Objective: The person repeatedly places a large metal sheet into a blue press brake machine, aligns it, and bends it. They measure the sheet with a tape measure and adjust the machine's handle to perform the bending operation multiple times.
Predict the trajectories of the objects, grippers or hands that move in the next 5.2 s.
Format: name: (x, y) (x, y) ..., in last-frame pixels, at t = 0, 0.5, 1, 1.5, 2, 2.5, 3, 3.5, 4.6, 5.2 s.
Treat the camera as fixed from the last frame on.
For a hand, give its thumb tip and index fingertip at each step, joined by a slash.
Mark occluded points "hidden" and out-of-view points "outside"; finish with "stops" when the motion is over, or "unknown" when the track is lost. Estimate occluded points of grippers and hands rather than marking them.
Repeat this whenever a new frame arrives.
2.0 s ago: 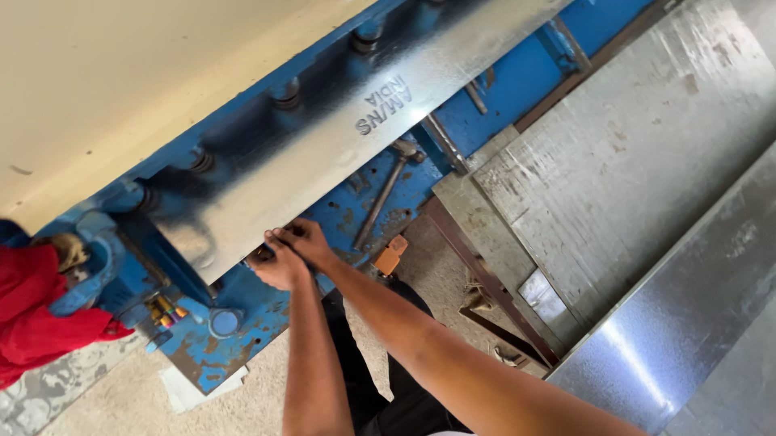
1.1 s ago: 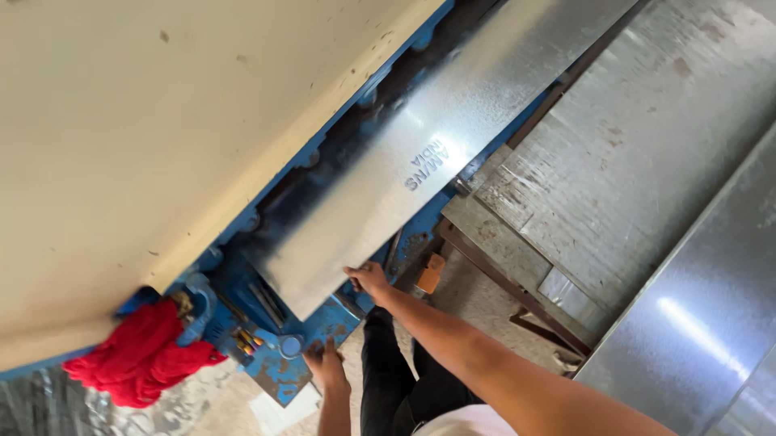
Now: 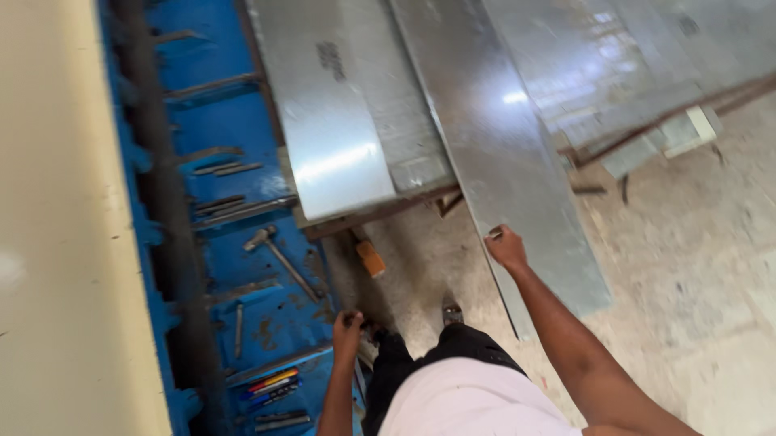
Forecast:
long plain galvanized metal sheet: (497, 139) (444, 186) (453, 202) (454, 204) (464, 202) (467, 215) (395, 236) (356, 212) (322, 135) (319, 145)
small dark tape measure: (350, 320) (416, 313) (430, 311) (433, 316) (435, 323) (431, 341) hidden hidden hidden hidden
left hand: (361, 309)/(360, 309) (431, 314)/(422, 305) (444, 312)/(436, 306) (449, 320)/(436, 313) (451, 331)/(440, 323) (439, 336)/(440, 342) (350, 408)/(350, 407) (264, 368)/(265, 371) (287, 355)/(265, 367) (301, 360)/(302, 368)
right hand: (483, 235)/(492, 228) (523, 279)/(532, 270) (518, 286)/(535, 277) (515, 284)/(531, 274) (478, 300)/(496, 274) (508, 316)/(525, 300) (470, 397)/(475, 388) (399, 379)/(398, 379) (341, 324)/(348, 327) (348, 244)/(352, 239)

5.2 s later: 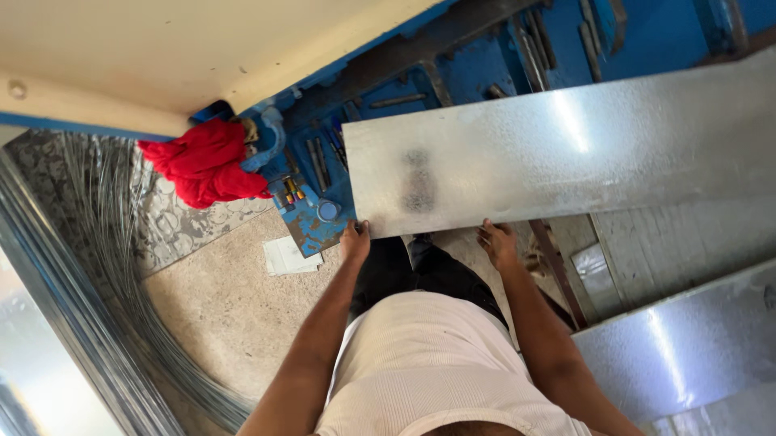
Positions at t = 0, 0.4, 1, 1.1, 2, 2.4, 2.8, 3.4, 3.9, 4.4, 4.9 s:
long plain galvanized metal sheet: (564, 151) (557, 157) (539, 148) (534, 149) (540, 147) (491, 108) (462, 80) (447, 78) (456, 63) (455, 59) (425, 69)
left hand: (367, 219)/(358, 221) (359, 226)/(360, 233) (351, 222)/(353, 223) (350, 223)/(354, 226) (358, 218)/(347, 215) (341, 200)/(342, 208) (305, 174)/(305, 179) (299, 155)/(297, 159) (295, 154)/(297, 158) (293, 145)/(292, 147) (288, 149)/(289, 152)
right hand: (484, 216)/(485, 216) (479, 220)/(476, 227) (458, 221)/(458, 224) (457, 220)/(457, 223) (460, 218)/(452, 228) (452, 189)/(445, 199) (410, 176)/(405, 190) (382, 145)/(381, 156) (380, 144)/(382, 153) (374, 128)/(373, 142) (373, 135)/(373, 149)

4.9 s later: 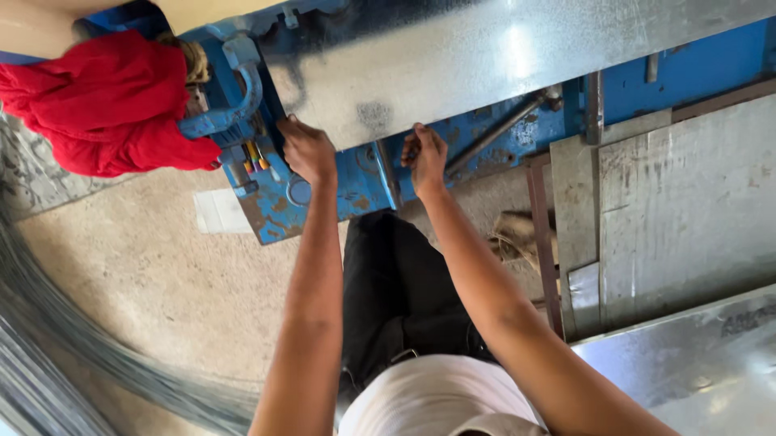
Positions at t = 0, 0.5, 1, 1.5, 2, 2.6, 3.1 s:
long plain galvanized metal sheet: (515, 48) (482, 48) (438, 54) (437, 66) (457, 66) (505, 59) (512, 59)
right hand: (419, 121)/(412, 137) (383, 118)/(387, 129) (380, 115)/(384, 132) (384, 115)/(385, 132) (389, 120)/(388, 139) stops

